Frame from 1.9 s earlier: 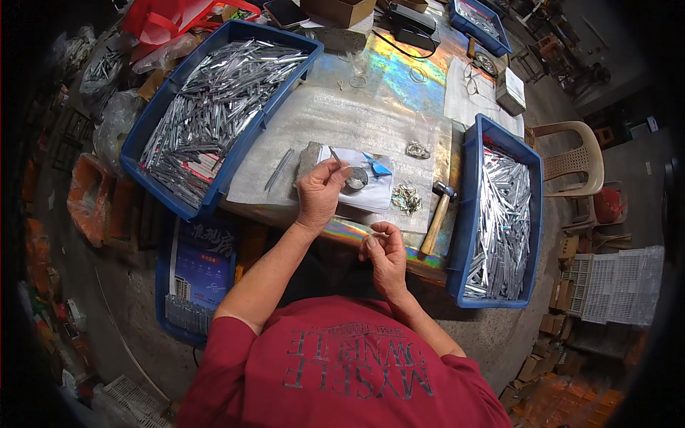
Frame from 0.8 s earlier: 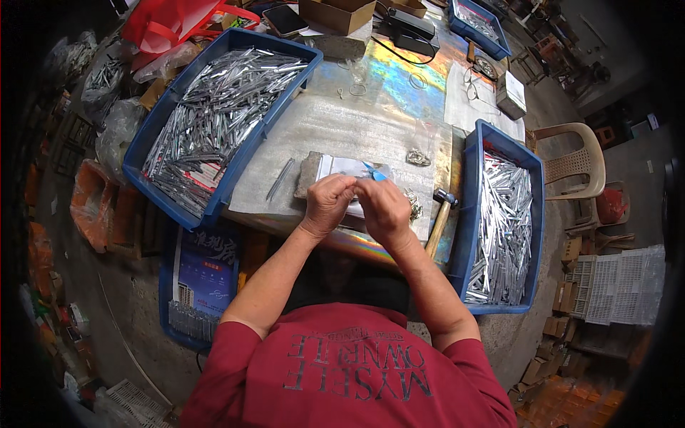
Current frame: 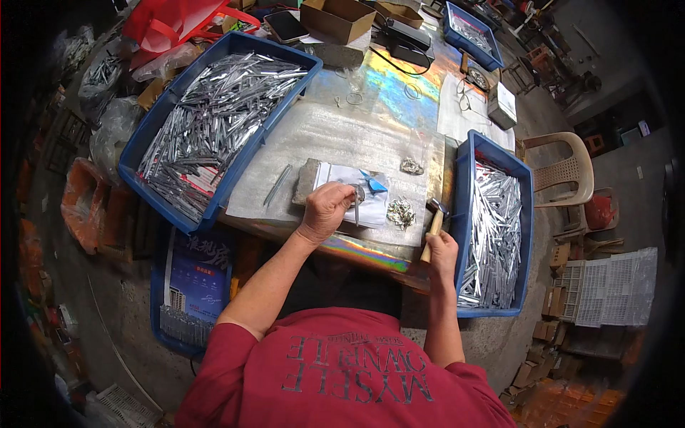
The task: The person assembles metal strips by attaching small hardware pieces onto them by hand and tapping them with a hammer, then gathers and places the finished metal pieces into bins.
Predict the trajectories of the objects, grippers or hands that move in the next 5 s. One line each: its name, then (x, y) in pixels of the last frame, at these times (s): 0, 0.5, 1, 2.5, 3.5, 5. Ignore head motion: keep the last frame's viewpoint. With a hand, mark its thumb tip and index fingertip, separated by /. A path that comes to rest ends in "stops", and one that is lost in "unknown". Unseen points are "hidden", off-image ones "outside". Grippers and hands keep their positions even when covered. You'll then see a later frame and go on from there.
wooden-handled hammer: (435, 227) (410, 197) (462, 188) (432, 224) stops
thin silver metal strip: (356, 208) (359, 208) (359, 210) (348, 193) (343, 208) (278, 182)
left hand: (354, 193)/(352, 191) (356, 195)/(354, 191) (354, 196)/(352, 193) (342, 180)/(340, 178) (350, 207)/(348, 212) (271, 191)/(265, 191)
right hand: (431, 234)/(431, 231) (414, 242)/(423, 207) (448, 236)/(471, 194) (427, 234)/(433, 225) (383, 232)/(390, 214) (387, 238)/(376, 243)

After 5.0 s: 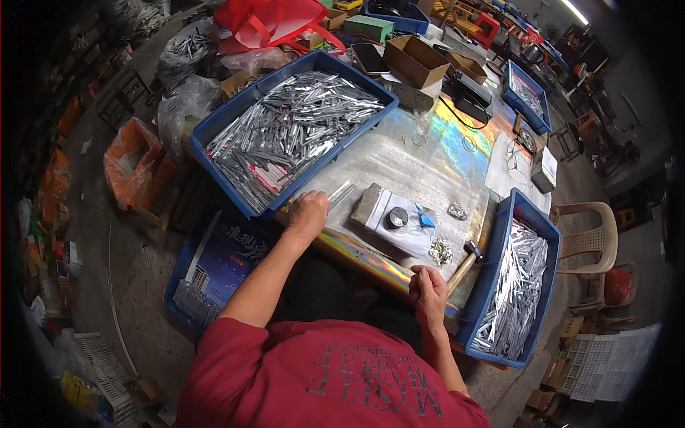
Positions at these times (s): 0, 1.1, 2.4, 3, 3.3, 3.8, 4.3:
thin silver metal strip: hidden hidden (377, 277) (377, 253) (375, 248) (381, 259) (384, 261)
small metal hardware piece: hidden hidden hidden hidden (438, 256) (401, 273) (392, 272)
left hand: (329, 203)/(324, 202) (268, 175)/(267, 171) (373, 286)/(373, 284) (380, 269)/(377, 272) (380, 265)/(379, 267) (388, 273)/(389, 274) (391, 277)/(391, 280)
right hand: (425, 268)/(414, 271) (419, 278)/(409, 281) (421, 272)/(423, 269) (435, 266)/(435, 262) (440, 260)/(441, 258) (408, 271)/(402, 274) (396, 274)/(395, 280)

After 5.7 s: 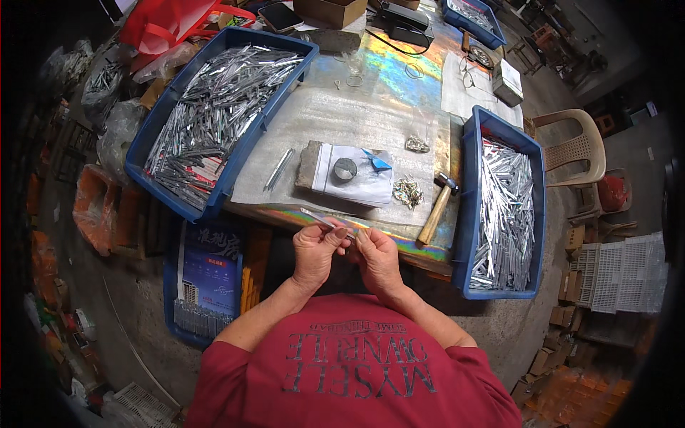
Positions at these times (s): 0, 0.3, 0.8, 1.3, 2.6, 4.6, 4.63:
wooden-handled hammer: (439, 205) (439, 205) (439, 205) (439, 205) (439, 205) (407, 158) (422, 153)
thin silver metal strip: (323, 221) (322, 219) (317, 216) (317, 215) (332, 157) (351, 182) (350, 183)
left hand: (343, 228)/(345, 226) (345, 226)/(346, 225) (334, 220)/(336, 218) (335, 219)/(337, 218) (340, 162)/(336, 163) (349, 171)/(345, 168) (349, 171)/(345, 168)
right hand: (361, 231)/(359, 243) (361, 228)/(357, 238) (360, 225)/(352, 231) (356, 223)/(354, 234) (383, 218)/(374, 221) (411, 212)/(421, 170) (413, 210)/(421, 167)

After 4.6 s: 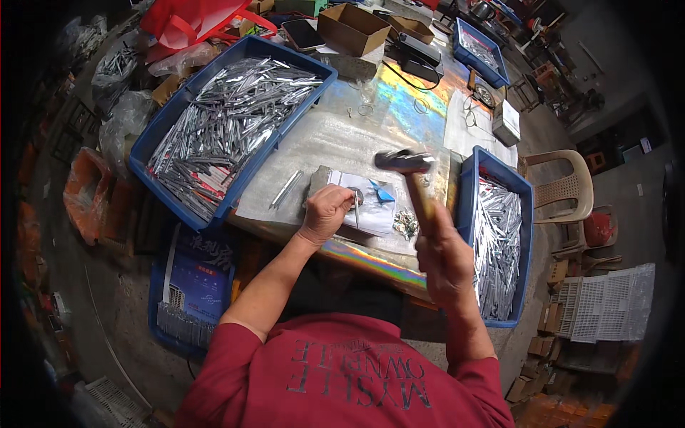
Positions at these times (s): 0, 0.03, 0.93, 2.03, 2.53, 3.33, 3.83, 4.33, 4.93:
wooden-handled hammer: (418, 196) (433, 192) (440, 214) (433, 237) stops
thin silver metal strip: (356, 210) (355, 210) (356, 209) (355, 204) (341, 191) (365, 270) (355, 267) (288, 184) (291, 189)
left hand: (355, 199)/(352, 195) (355, 199)/(352, 196) (353, 197)/(351, 196) (354, 190)/(351, 189) (353, 194)/(352, 195) (364, 270)/(358, 264) (350, 269)/(349, 265) (277, 193)/(272, 193) (217, 179)/(217, 175)
right hand: (415, 244)/(429, 207) (417, 243)/(430, 205) (434, 239)/(442, 215) (429, 248)/(433, 240) (430, 255)/(438, 249) (361, 267)/(364, 263) (372, 254)/(361, 261) (378, 254)/(370, 247) (382, 260)/(372, 260)

